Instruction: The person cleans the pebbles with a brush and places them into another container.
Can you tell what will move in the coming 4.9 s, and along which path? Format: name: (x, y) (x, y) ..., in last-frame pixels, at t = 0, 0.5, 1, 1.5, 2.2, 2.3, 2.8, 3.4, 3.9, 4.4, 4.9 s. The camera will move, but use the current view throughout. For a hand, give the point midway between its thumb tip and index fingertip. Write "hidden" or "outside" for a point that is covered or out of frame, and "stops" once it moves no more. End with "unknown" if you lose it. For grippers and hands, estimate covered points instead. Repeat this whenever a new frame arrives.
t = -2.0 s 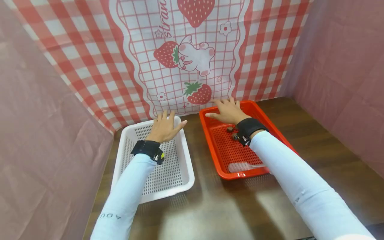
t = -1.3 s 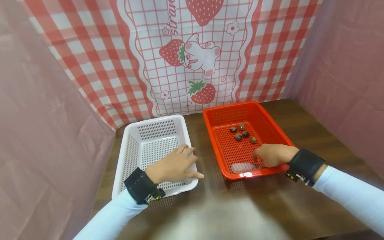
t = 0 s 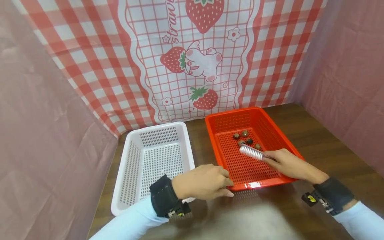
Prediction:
pink scrub brush: (256, 154) (269, 137) (277, 134) (277, 134) (277, 133) (278, 132) (278, 131) (274, 131) (268, 132) (267, 133) (257, 137)
yellow-brown pebble: (258, 147) (258, 147) (258, 147) (258, 147) (253, 144) (252, 144) (247, 142) hidden hidden hidden (238, 145)
left hand: (236, 190) (250, 150) (256, 143) (261, 148) (263, 149) (263, 149) (255, 147) (250, 147) (247, 144) (245, 143) (247, 146)
right hand: (265, 163) (275, 150) (279, 144) (279, 145) (280, 145) (280, 144) (281, 143) (283, 147) (276, 142) (279, 145) (268, 142)

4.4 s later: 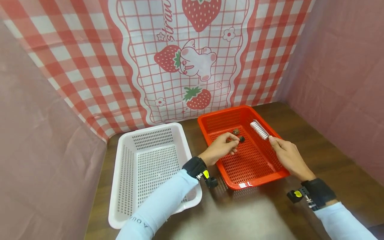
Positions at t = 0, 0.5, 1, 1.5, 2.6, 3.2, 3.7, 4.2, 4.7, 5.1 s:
pink scrub brush: (262, 132) (253, 136) (244, 139) (240, 138) (240, 138) (239, 138) (239, 139) (239, 140) (239, 138) (238, 142)
yellow-brown pebble: hidden (236, 144) (233, 140) (232, 140) (231, 139) (231, 138) (233, 140) (231, 140) (232, 140) (229, 139)
left hand: (242, 142) (244, 145) (238, 138) (238, 138) (237, 136) (237, 136) (238, 137) (236, 137) stops
right hand: (274, 143) (264, 140) (251, 148) (247, 149) (246, 148) stops

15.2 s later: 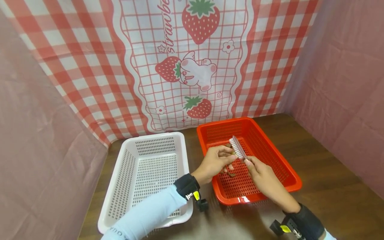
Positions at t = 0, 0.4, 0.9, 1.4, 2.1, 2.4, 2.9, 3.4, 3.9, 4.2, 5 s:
yellow-brown pebble: (232, 153) (230, 149) (217, 145) (203, 137) hidden hidden hidden hidden hidden hidden hidden
left hand: (237, 151) (235, 149) (225, 143) (211, 136) (194, 133) (192, 133) (190, 133) (185, 133) (181, 141) (178, 146) (167, 150)

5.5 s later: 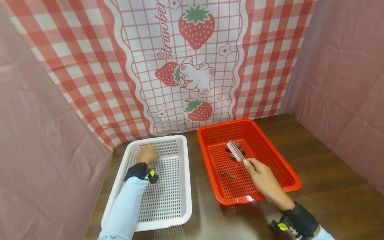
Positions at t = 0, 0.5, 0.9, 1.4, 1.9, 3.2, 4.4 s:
pink scrub brush: (237, 153) (237, 153) (237, 153) (238, 152) (238, 153) (245, 148) (245, 147)
left hand: (160, 155) (155, 157) (154, 158) (196, 149) (191, 143) (240, 156) (241, 151)

